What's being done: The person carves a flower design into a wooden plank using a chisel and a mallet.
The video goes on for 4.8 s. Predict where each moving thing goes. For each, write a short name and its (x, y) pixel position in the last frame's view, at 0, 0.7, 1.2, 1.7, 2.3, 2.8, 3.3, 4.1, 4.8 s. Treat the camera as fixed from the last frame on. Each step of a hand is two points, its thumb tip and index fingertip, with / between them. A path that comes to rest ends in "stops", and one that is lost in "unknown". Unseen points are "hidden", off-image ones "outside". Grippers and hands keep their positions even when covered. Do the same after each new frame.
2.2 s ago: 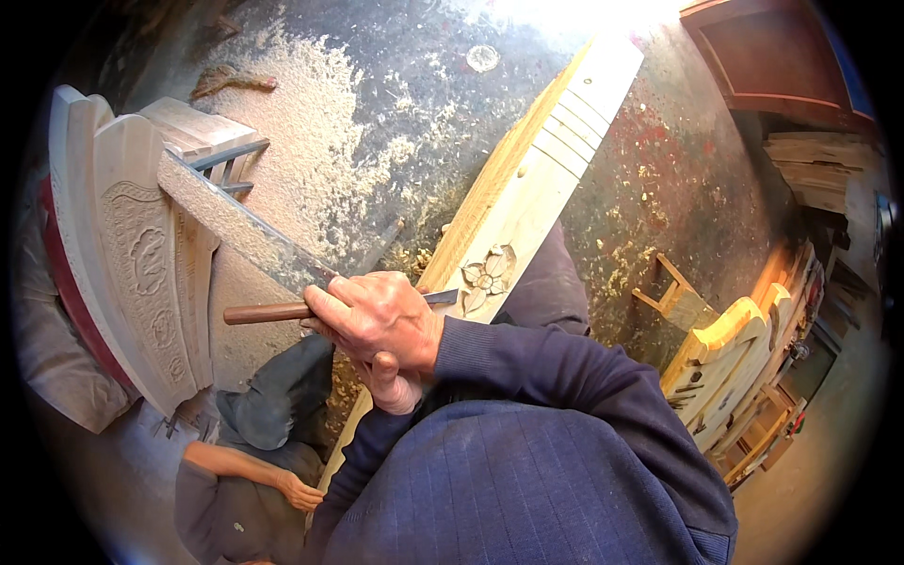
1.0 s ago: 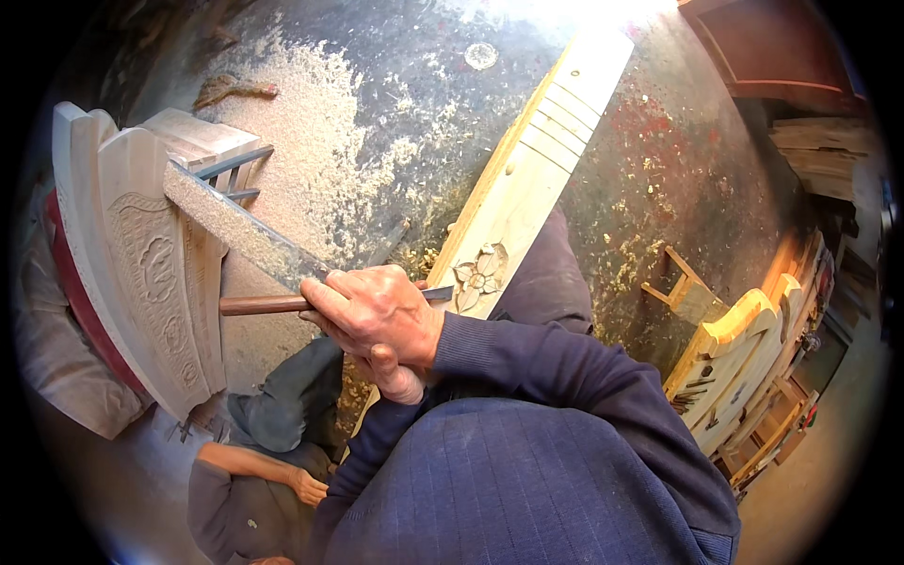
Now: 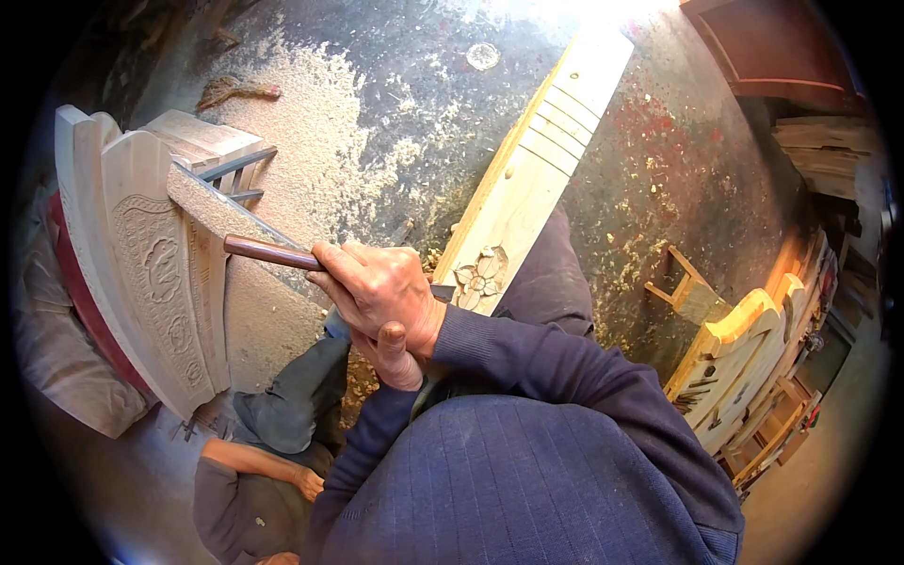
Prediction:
wooden-handled chisel: (339, 268) (340, 349) (360, 361) (347, 335) (340, 298) (347, 328) (364, 357) (351, 323) (363, 365)
left hand: (388, 331)/(367, 269) (357, 368)/(363, 300) (337, 407)/(344, 341) (388, 381)/(359, 320) (382, 356)/(363, 293) (379, 378)/(363, 315) (381, 396)/(361, 342) (367, 362)/(353, 302) (387, 401)/(357, 352)
right hand: (313, 281)/(322, 261) (342, 373)/(323, 322) (348, 379)/(339, 360) (327, 356)/(324, 329) (314, 312)/(329, 298) (331, 342)/(324, 317) (351, 381)/(353, 362) (345, 340)/(345, 327) (357, 387)/(351, 368)

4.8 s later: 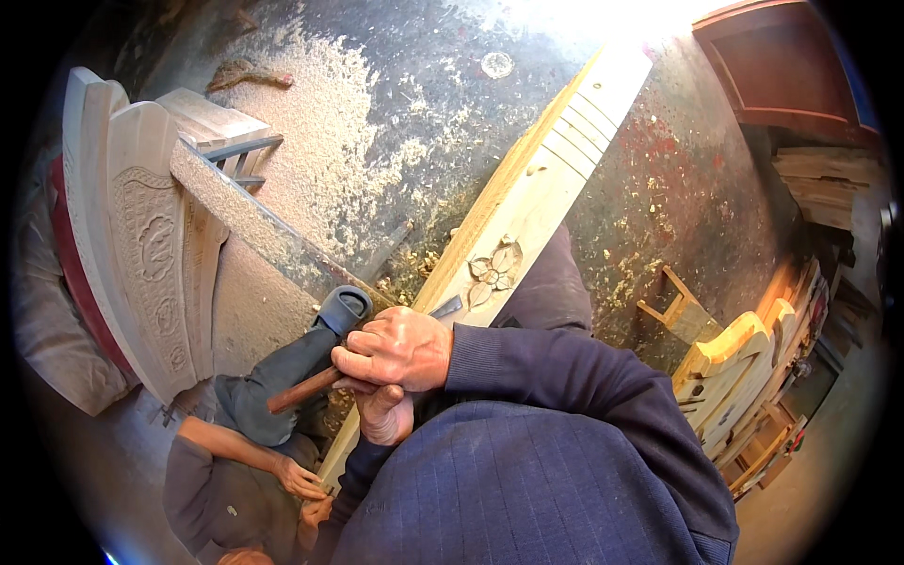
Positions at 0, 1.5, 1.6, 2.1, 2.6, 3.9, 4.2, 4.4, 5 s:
wooden-handled chisel: (364, 355) (360, 322) (356, 336) (350, 301) (360, 239) (382, 344) stops
left hand: (387, 392)/(358, 341) (377, 377)/(370, 307) (373, 390)/(371, 313) (396, 357)/(368, 296) (408, 323)/(394, 268) (261, 397)/(347, 333) (250, 425)/(349, 345) (243, 404)/(341, 342) (248, 401)/(341, 336)
right hand: (356, 377)/(352, 356) (359, 341)/(336, 310) (350, 346)/(327, 318) (329, 315)/(345, 303) (335, 247)/(353, 237) (366, 366)/(367, 353) (377, 368)/(377, 353) (377, 374)/(378, 356) (370, 376)/(371, 356)

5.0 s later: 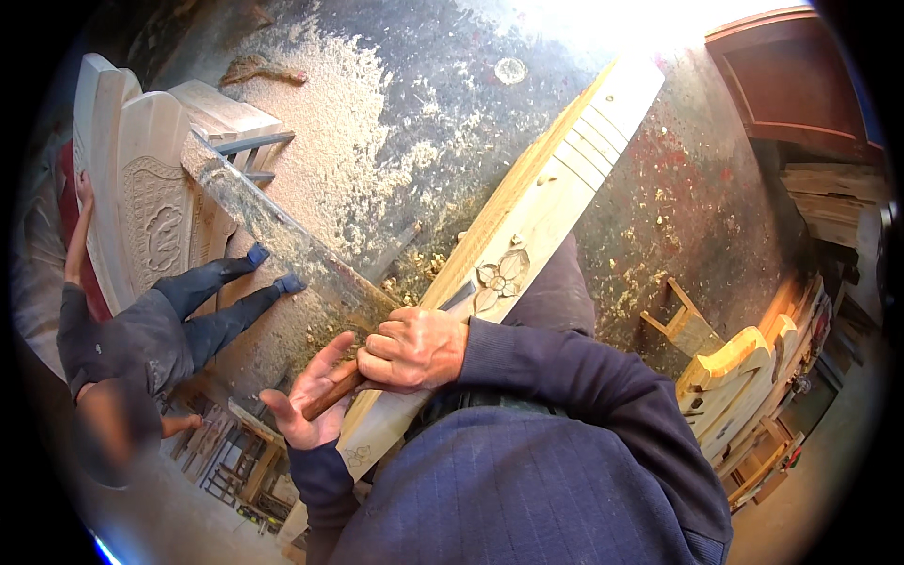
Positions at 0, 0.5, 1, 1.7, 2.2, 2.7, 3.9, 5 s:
wooden-handled chisel: (390, 350) (401, 358) (417, 364) (412, 366) (411, 364) (413, 361) (430, 364) (430, 363)
left hand: (252, 394)/(347, 334) (298, 398)/(365, 346) (345, 396)/(385, 360) (341, 434)/(382, 370) (335, 424)/(383, 370) (336, 412)/(378, 363) (376, 423)/(393, 372) (372, 403)/(392, 373)
right hand: (373, 375)/(376, 355) (387, 383)/(391, 363) (411, 387)/(419, 372) (405, 394)/(411, 380) (400, 394)/(407, 377) (400, 392)/(408, 374) (420, 391)/(427, 376) (421, 389)/(427, 374)

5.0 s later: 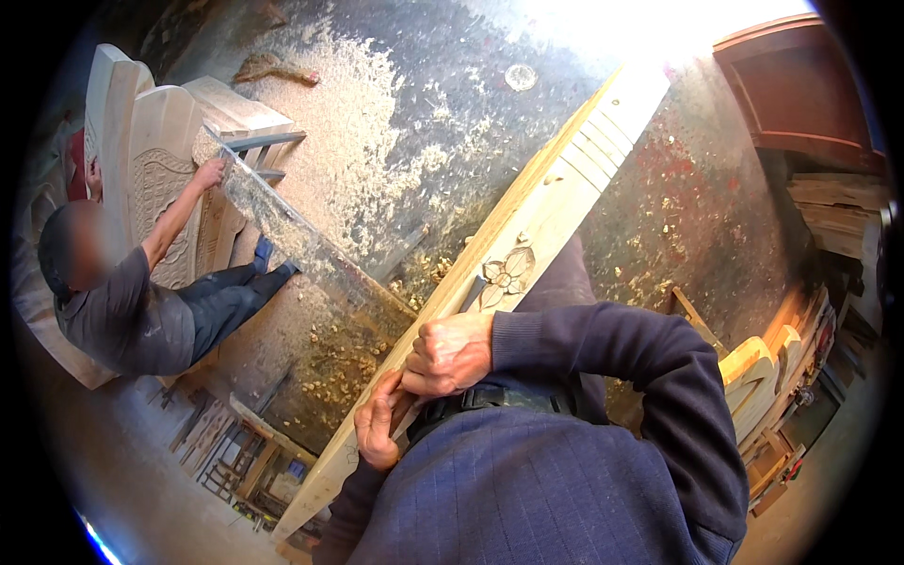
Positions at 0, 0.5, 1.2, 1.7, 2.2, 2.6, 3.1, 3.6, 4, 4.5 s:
wooden-handled chisel: (434, 359) (454, 365) (506, 389) (467, 402) (458, 390) (459, 389) (498, 363) (501, 418) (545, 409) (547, 385)
left hand: (374, 396)/(396, 369) (344, 408)/(388, 366) (500, 326)/(489, 281) (500, 341)/(485, 309) (488, 327)/(473, 295) (485, 330)/(474, 293) (491, 324)/(483, 291) (469, 353)/(459, 334) (515, 349)/(501, 330) (520, 332)/(507, 307)
right hand: (424, 384)/(431, 370) (439, 381)/(445, 370) (498, 382)/(500, 370) (417, 436)/(462, 414) (414, 437)/(454, 397) (415, 429)/(455, 393) (442, 375)/(474, 357) (470, 467)/(477, 415) (513, 470)/(519, 413) (519, 441)/(522, 392)

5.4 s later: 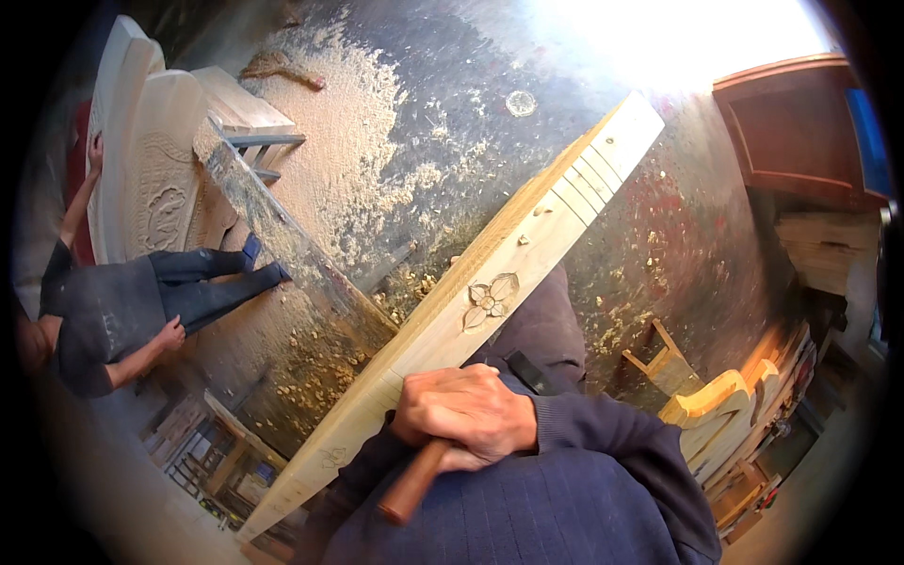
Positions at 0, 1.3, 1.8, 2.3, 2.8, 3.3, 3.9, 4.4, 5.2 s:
wooden-handled chisel: (445, 434) (356, 290) (356, 290) (374, 253) (347, 303) (349, 299) (354, 286) (346, 330) (622, 259)
left hand: (459, 435)/(448, 405) (423, 355)/(390, 282) (421, 359)/(386, 284) (438, 323)/(416, 272) (406, 366)/(390, 303) (408, 358)/(372, 305) (415, 349)/(367, 301) (425, 374)/(413, 325) (488, 326)/(475, 306)
right hand: (412, 471)/(418, 424) (310, 297)/(333, 287) (309, 299)/(331, 288) (333, 244)/(353, 243) (316, 311)/(313, 274) (314, 308)/(320, 285) (319, 283)/(336, 275) (331, 348)/(307, 297) (654, 241)/(617, 248)

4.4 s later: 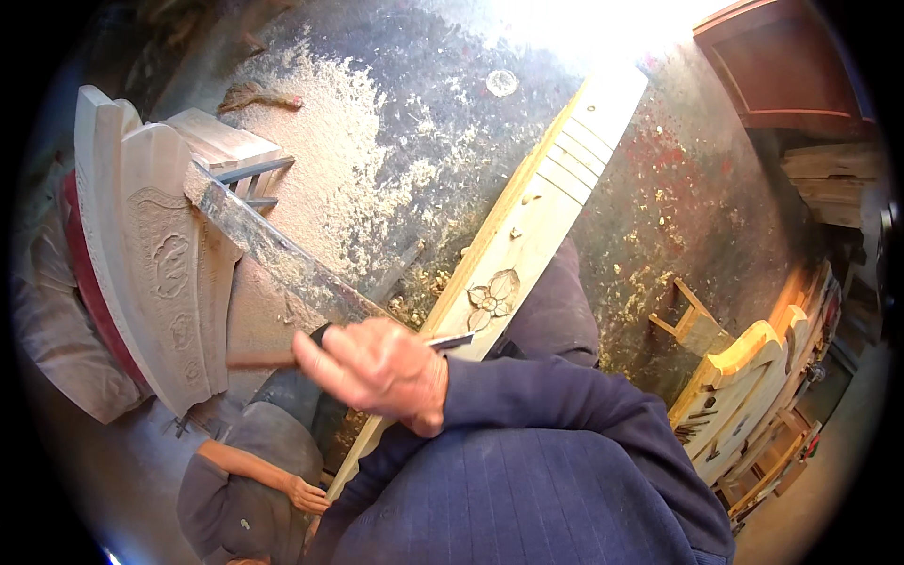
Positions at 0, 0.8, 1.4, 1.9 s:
wooden-handled chisel: (350, 353) (620, 244) (610, 307) (586, 265)
left hand: (437, 385)/(421, 335) (495, 327)/(478, 309) (586, 363)/(606, 350) (591, 317)/(606, 293)
right hand: (338, 374)/(304, 330) (654, 219)/(613, 231) (696, 263)/(641, 308) (638, 179)/(603, 252)

